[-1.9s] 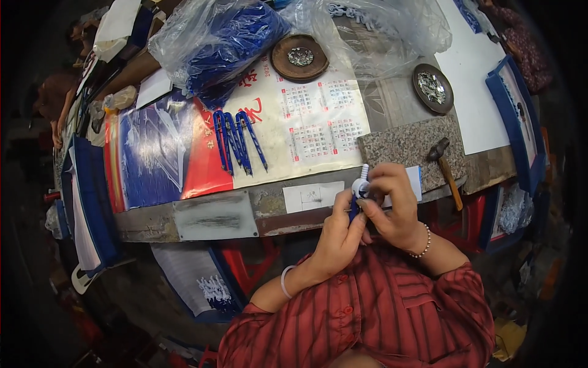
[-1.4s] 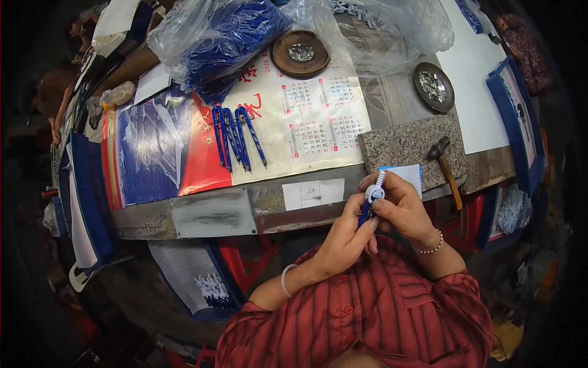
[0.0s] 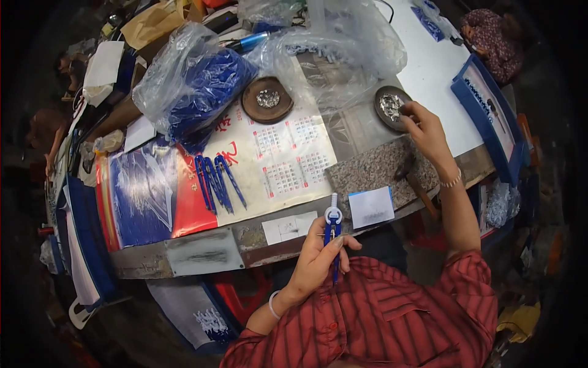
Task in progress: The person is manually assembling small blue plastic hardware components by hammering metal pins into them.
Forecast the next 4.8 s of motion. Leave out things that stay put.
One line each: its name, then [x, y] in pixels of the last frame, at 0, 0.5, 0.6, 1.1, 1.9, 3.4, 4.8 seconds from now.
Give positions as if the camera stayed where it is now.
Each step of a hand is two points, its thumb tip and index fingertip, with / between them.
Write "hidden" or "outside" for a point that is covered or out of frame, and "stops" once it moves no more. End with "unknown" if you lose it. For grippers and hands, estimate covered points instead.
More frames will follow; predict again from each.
blue drawing compass with white head: [334, 234] [331, 232] [331, 232] [332, 229] [333, 232] [337, 232] [358, 241]
small metal pin: hidden hidden hidden [401, 134] [348, 212] [347, 217] hidden
left hand: [339, 238]/[341, 220] [337, 236]/[338, 218] [338, 235]/[339, 219] [338, 234]/[339, 217] [339, 238]/[339, 220] [342, 238]/[344, 222] [368, 251]/[371, 233]
right hand: [404, 122]/[403, 111] [400, 106]/[404, 103] [401, 104]/[404, 102] [404, 133]/[402, 131] [355, 212]/[354, 211] [350, 216]/[350, 215] [363, 235]/[356, 218]

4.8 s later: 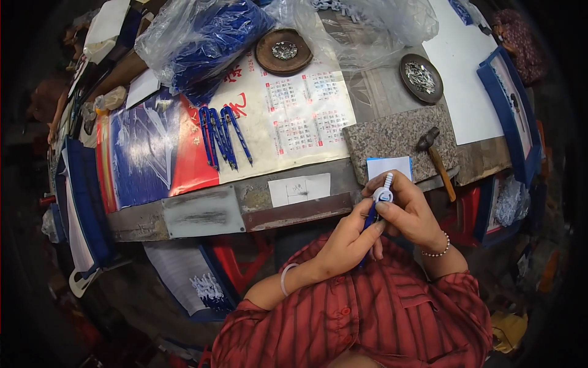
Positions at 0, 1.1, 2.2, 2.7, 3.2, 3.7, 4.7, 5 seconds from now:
blue drawing compass with white head: [373, 213] [379, 204] stops
hammer with wooden handle: [435, 156] [431, 149] [400, 205] [408, 204] [442, 239] [402, 212] [404, 204] [422, 210]
left hand: [382, 225]/[386, 206] [386, 208]/[391, 206] [385, 207]/[392, 207] [387, 203]/[393, 200] [385, 207]/[390, 210] [385, 211]/[391, 212] [387, 207]/[392, 212] [385, 206]/[391, 204]
right hand: [380, 206]/[373, 186] [440, 170]/[442, 146] [411, 222]/[406, 193] [417, 222]/[416, 192] [423, 244]/[420, 215] [411, 225]/[405, 199] [408, 217]/[409, 188] [419, 220]/[424, 192]

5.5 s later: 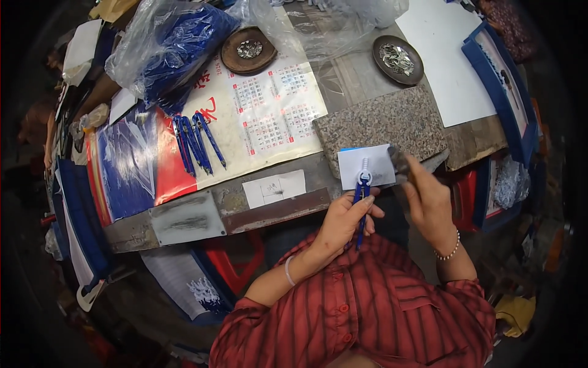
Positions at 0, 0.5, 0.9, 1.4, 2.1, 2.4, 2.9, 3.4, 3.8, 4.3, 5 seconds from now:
blue drawing compass with white head: [362, 193] [349, 199] [339, 200] [298, 215] [251, 195] [256, 189] [231, 178] [189, 140] [169, 203] [199, 317] [205, 298]
hammer with wooden handle: [401, 170] [418, 153] stops
left hand: [369, 198]/[377, 195] [358, 203]/[369, 192] [341, 217]/[351, 202] [304, 230]/[314, 231] [252, 214]/[262, 205] [259, 207]/[265, 196] [232, 196]/[235, 183] [191, 150]/[195, 146] [172, 217]/[175, 210] [205, 319]/[207, 318] [216, 305]/[213, 303]
right hand: [407, 184]/[408, 156] [373, 229]/[371, 220] [347, 238]/[345, 239] [281, 200]/[276, 191] [271, 222]/[270, 212] [277, 228]/[284, 222] [280, 220]/[280, 207] [314, 291]/[297, 283] [346, 313]/[331, 306] [340, 323]/[331, 317] [314, 316]/[304, 306]

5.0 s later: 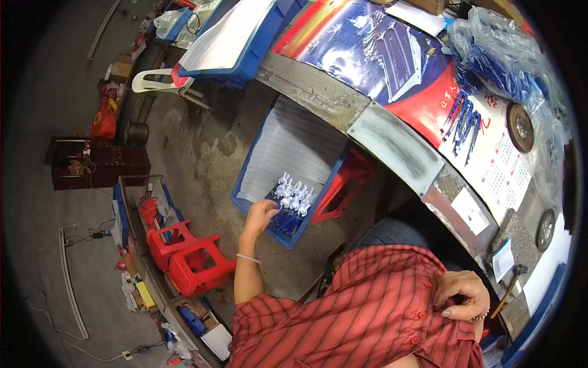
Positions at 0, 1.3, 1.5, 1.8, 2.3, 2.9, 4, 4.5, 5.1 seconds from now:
blue drawing compass body: [454, 114] [454, 114] [454, 112] [454, 104] [480, 112] [496, 214] [497, 257] [498, 255] [496, 250]
left hand: [276, 212]/[274, 207] [441, 108]/[440, 86] [440, 108]/[438, 88] [440, 102]/[441, 91] [454, 113]/[456, 102] [478, 222]/[485, 208] [483, 265]/[485, 256] [485, 260]/[486, 252] [496, 251]/[496, 248]
right hand: [441, 316]/[441, 304] [458, 275]/[456, 273] [456, 274]/[455, 270] [455, 274]/[453, 269] [458, 266]/[459, 257] [476, 240]/[473, 241] [481, 277]/[480, 269] [481, 273]/[481, 267] [480, 279]/[478, 276]

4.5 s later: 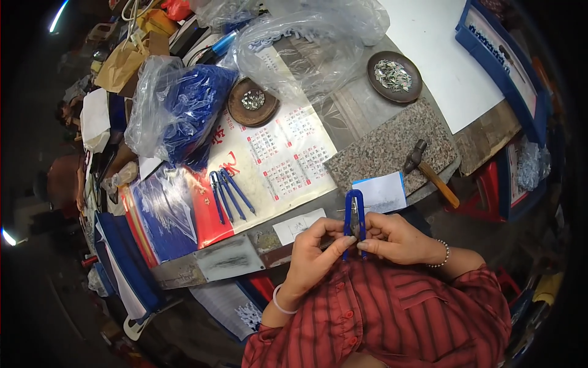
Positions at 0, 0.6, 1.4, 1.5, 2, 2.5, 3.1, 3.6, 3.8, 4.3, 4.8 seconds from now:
blue drawing compass body: [355, 219] [338, 232] [292, 240] [292, 238] [300, 243] [308, 237] [336, 253] stops
white plastic compass head: hidden hidden hidden hidden [291, 49] [330, 221] [333, 231] [329, 242] [327, 240] [328, 233] [327, 234]
left hand: [349, 239]/[346, 228] [341, 230]/[349, 215] [293, 236]/[296, 221] [292, 234]/[295, 219] [302, 240]/[306, 224] [312, 238]/[316, 216] [339, 259]/[344, 233] [339, 260]/[345, 235] [338, 259]/[344, 234] [336, 257]/[340, 225] [336, 256]/[341, 223]
right hand: [362, 248]/[360, 239] [360, 261]/[363, 251] [283, 40]/[286, 40] [281, 41]/[283, 40] [300, 53]/[299, 44] [341, 216]/[330, 203] [329, 219]/[338, 220] [322, 233]/[329, 229] [321, 229]/[327, 230] [321, 216]/[327, 222] [320, 219]/[329, 224]

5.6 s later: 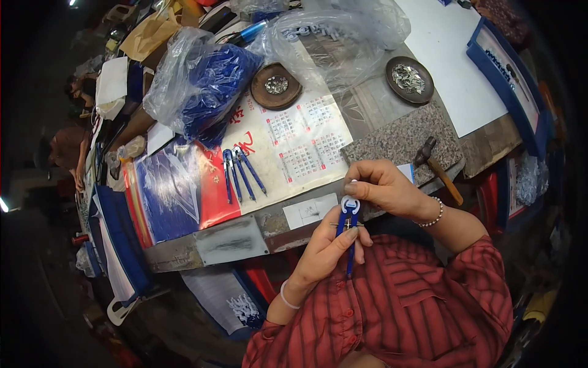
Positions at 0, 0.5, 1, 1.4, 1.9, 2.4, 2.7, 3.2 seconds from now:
blue drawing compass body: [347, 228] [348, 222] [345, 218] [344, 220] [347, 222] [342, 220] stops
white plastic compass head: [350, 204] [351, 196] [346, 193] [345, 193] [347, 195] [341, 194] stops
small metal pin: hidden hidden hidden hidden [415, 84] [365, 189] [354, 204] [341, 209]
right hand: [347, 189]/[349, 195] [371, 165]/[365, 160] [415, 85]/[418, 77] [416, 73]/[417, 73] [420, 88]/[416, 86] [377, 192]/[370, 187] [360, 206]/[362, 204] [350, 211]/[353, 207]

